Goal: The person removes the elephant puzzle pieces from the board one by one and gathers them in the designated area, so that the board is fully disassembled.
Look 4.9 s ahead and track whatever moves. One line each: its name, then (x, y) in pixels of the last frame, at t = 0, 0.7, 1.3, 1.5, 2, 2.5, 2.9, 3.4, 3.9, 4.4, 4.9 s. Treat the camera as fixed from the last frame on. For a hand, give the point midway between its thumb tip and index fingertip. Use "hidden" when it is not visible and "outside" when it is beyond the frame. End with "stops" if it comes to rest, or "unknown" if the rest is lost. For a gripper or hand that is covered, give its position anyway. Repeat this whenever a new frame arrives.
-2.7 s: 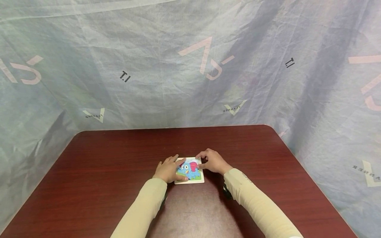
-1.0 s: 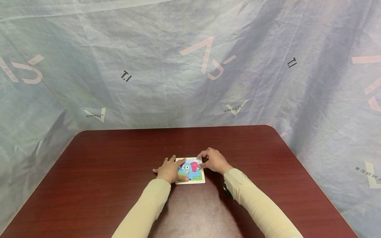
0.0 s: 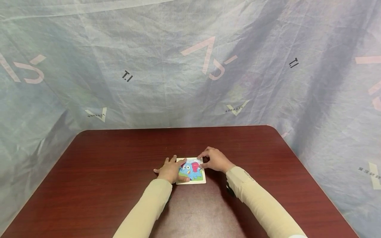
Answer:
pink and pale blue corner puzzle piece: (198, 163) (198, 162) (197, 162) (197, 162) (197, 161) (196, 160) (197, 160) (201, 159) (206, 159) (210, 160) (211, 161)
right hand: (201, 164) (201, 163) (200, 163) (200, 163) (200, 163) (200, 161) (201, 160) (205, 160) (210, 160) (214, 161) (215, 162)

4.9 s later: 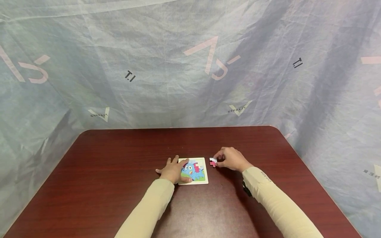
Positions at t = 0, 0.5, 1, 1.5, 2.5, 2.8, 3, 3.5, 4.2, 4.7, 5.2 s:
right hand: (218, 162) (216, 162) (218, 161) (218, 163) (210, 164) (207, 165) (206, 166) (204, 167) stops

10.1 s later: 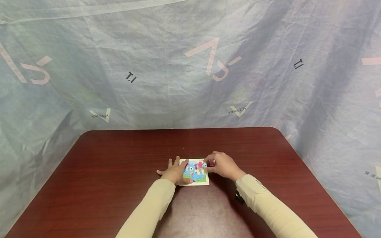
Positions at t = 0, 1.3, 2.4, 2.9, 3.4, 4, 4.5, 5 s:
pink and blue edge puzzle piece: (202, 165) (215, 161) (224, 161) stops
right hand: (207, 167) (220, 162) (228, 162) (231, 162) (231, 163) (230, 164) (228, 166) (222, 170)

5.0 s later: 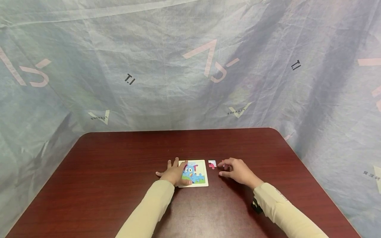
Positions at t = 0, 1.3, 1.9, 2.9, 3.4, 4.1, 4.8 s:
right hand: (221, 171) (205, 176) (203, 177) stops

